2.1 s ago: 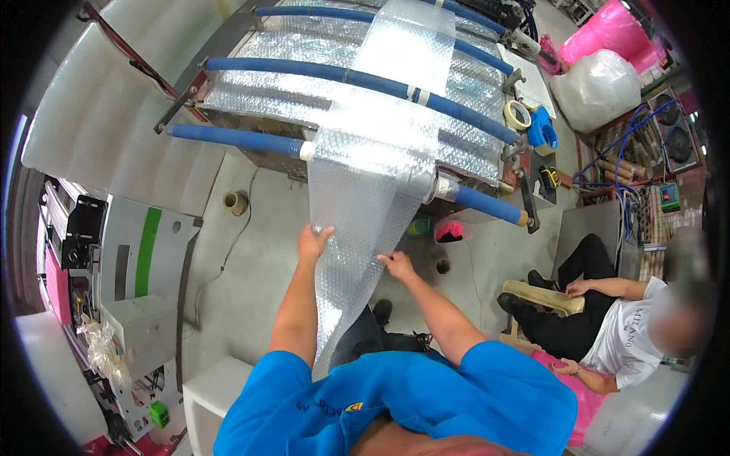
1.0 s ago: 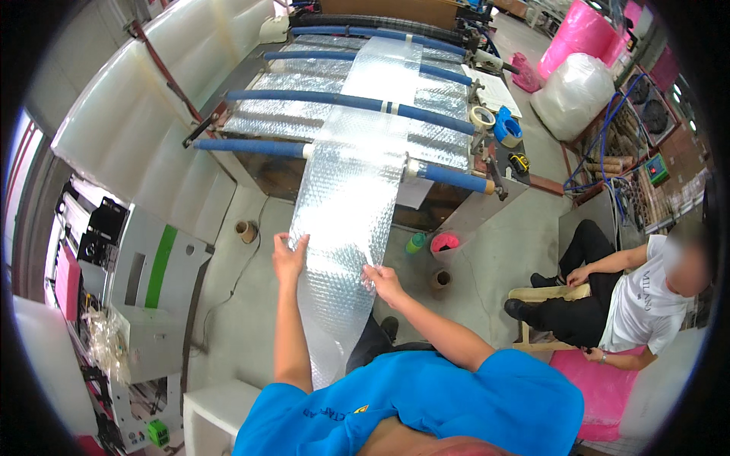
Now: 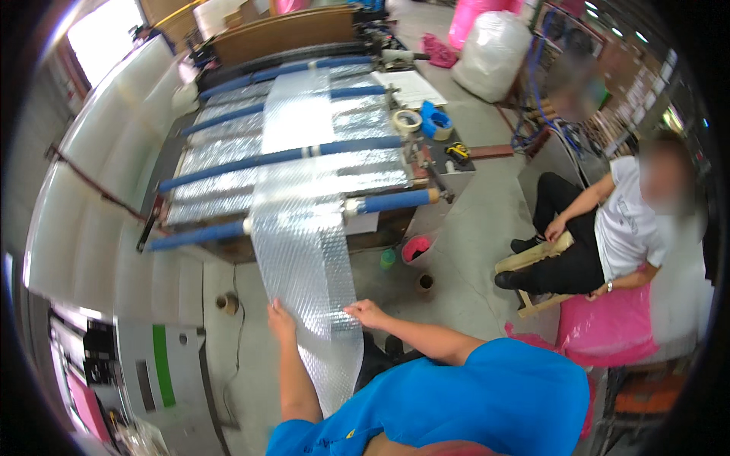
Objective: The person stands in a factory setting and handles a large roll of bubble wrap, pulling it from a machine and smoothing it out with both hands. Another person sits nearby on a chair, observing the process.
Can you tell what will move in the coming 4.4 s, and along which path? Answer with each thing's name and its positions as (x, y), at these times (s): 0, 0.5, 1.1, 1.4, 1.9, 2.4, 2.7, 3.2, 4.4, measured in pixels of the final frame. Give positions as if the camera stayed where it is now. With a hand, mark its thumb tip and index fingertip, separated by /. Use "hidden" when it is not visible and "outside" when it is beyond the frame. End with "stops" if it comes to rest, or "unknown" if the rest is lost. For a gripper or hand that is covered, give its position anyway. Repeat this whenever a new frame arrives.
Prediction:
clear bubble wrap strip: (302, 262) (299, 246) (295, 254) (293, 234) (299, 269) (302, 281) (309, 271) (313, 265) (299, 244)
left hand: (276, 302)/(276, 306) (280, 293)/(276, 294) (267, 280)/(265, 280) (255, 246)/(250, 254) (279, 315)/(257, 313) (276, 321)/(268, 322) (287, 310)/(285, 316) (293, 306)/(287, 311) (270, 243)/(260, 247)
right hand: (346, 309)/(346, 312) (342, 304)/(345, 302) (333, 293)/(338, 290) (321, 253)/(323, 255) (339, 316)/(337, 321) (345, 321)/(347, 333) (349, 311)/(350, 316) (351, 305)/(352, 308) (332, 240)/(334, 240)

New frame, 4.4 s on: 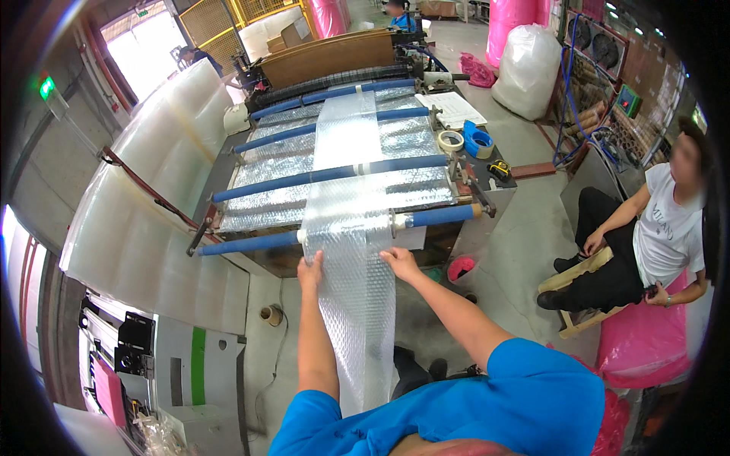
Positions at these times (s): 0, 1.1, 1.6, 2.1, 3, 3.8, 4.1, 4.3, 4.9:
clear bubble wrap strip: (350, 256) (349, 282) (347, 276) (346, 273) (343, 256) (342, 295) (354, 288) (361, 276) (358, 270)
left hand: (322, 255)/(312, 258) (317, 329)/(312, 333) (325, 321)/(320, 323) (327, 319)/(324, 323) (318, 258)/(311, 263) (306, 317)/(295, 316) (320, 328)/(315, 329) (336, 322)/(332, 326) (338, 313)/(335, 320)
right hand: (383, 254)/(384, 254) (387, 333)/(388, 343) (383, 330)/(388, 332) (386, 326)/(390, 324) (377, 260)/(381, 263) (385, 325)/(387, 337) (391, 334)/(394, 345) (395, 325)/(398, 334) (391, 318)/(394, 322)

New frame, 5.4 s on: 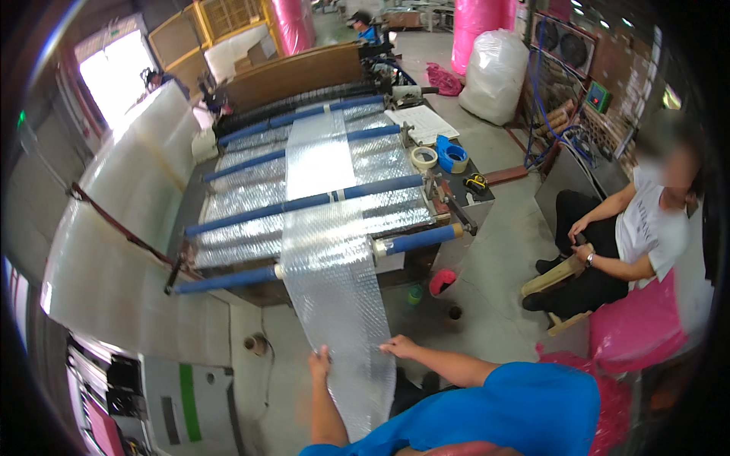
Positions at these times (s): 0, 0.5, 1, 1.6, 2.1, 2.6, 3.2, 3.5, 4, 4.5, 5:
clear bubble wrap strip: (336, 296) (328, 294) (336, 301) (336, 312) (344, 303) (348, 299) (339, 290) (335, 286) (333, 302) (336, 309) (336, 283)
left hand: (324, 345)/(323, 353) (300, 301)/(296, 307) (323, 348)/(305, 350) (319, 361)/(312, 363) (332, 340)/(317, 347) (334, 334)/(322, 342) (325, 322)/(313, 327) (311, 291)/(299, 294) (317, 341)/(299, 344) (298, 345)/(297, 350) (315, 339)/(311, 345)
right hand: (380, 347)/(384, 350) (361, 297)/(366, 302) (372, 341)/(376, 347) (378, 350)/(382, 359) (380, 335)/(383, 336) (381, 331)/(384, 330) (375, 318)/(380, 318) (366, 282)/(366, 283) (369, 331)/(369, 336) (373, 334)/(375, 342) (379, 329)/(382, 335)

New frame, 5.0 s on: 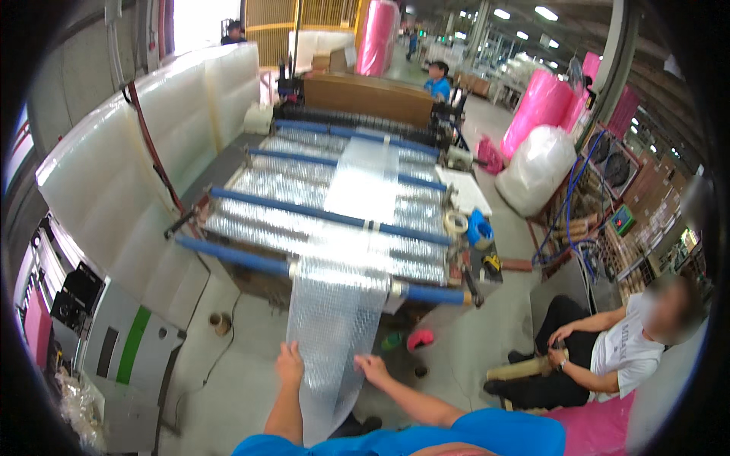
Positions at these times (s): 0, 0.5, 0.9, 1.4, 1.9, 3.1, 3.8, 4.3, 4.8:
clear bubble wrap strip: (336, 302) (338, 304) (340, 306) (342, 301) (334, 326) (343, 316) (342, 317) (343, 307) (338, 320)
left hand: (295, 345)/(288, 348) (300, 341)/(292, 344) (300, 345)/(292, 347) (304, 293)/(298, 299) (302, 357)/(282, 353) (313, 349)/(299, 345) (315, 353)/(301, 348) (318, 318)/(301, 312) (313, 347)/(294, 339)
right hand: (357, 359)/(357, 365) (359, 355)/(360, 360) (359, 359)/(359, 364) (369, 312)/(367, 319) (352, 367)/(351, 372) (358, 357)/(357, 361) (358, 360)/(358, 365) (366, 326)/(364, 331) (355, 347)/(354, 350)

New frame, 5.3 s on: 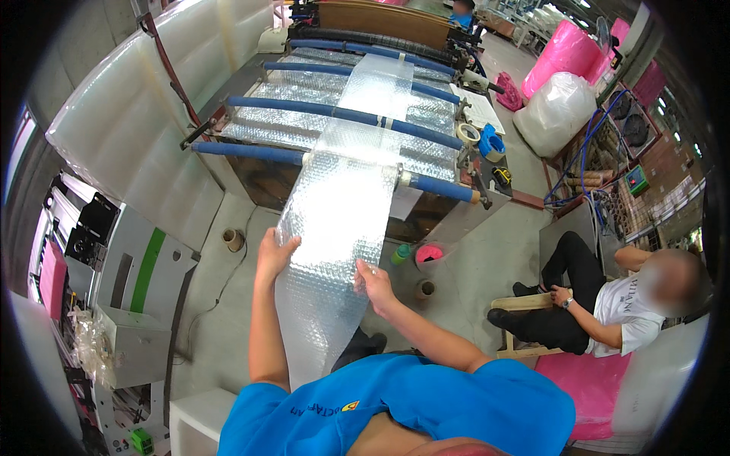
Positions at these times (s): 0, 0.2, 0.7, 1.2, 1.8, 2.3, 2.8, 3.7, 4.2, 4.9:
clear bubble wrap strip: (340, 222) (340, 218) (350, 211) (350, 210) (353, 202) (350, 204) (337, 220) (348, 213) (346, 213) (346, 202)
left hand: (297, 239)/(284, 234) (304, 251)/(293, 246) (319, 250)/(304, 247) (321, 246)/(305, 245) (324, 231)/(307, 230) (327, 211)/(307, 212) (295, 238)/(278, 233) (321, 245)/(304, 246) (321, 245)/(303, 244) (321, 217)/(307, 214)
right hand: (362, 262)/(358, 278) (359, 269)/(356, 283) (360, 272)/(364, 275) (361, 270)/(364, 269) (364, 259)/(368, 260) (375, 213)/(372, 218) (365, 251)/(362, 264) (363, 268)/(364, 270) (362, 265)/(364, 268) (368, 238)/(368, 242)

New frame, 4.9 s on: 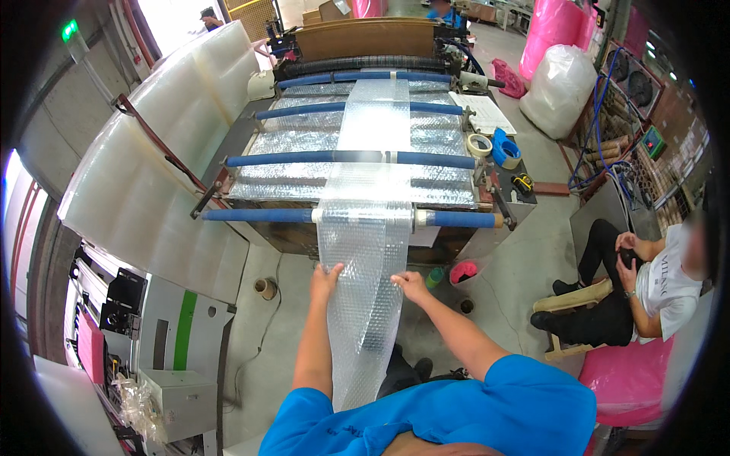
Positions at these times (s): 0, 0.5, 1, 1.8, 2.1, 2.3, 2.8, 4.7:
clear bubble wrap strip: (365, 245) (364, 253) (357, 272) (374, 254) (374, 254) (374, 253) (375, 253) (371, 258)
left hand: (342, 266)/(327, 264) (345, 290)/(323, 286) (321, 304)/(312, 304) (343, 289)/(333, 291) (344, 289)/(332, 293) (344, 290)/(332, 294) (344, 285)/(334, 288) (349, 284)/(333, 284)
right hand: (393, 277)/(395, 280) (391, 283)/(391, 285) (391, 324)/(390, 332) (396, 305)/(399, 307) (397, 305)/(400, 308) (397, 306)/(400, 308) (398, 302)/(401, 304) (393, 297)/(392, 303)

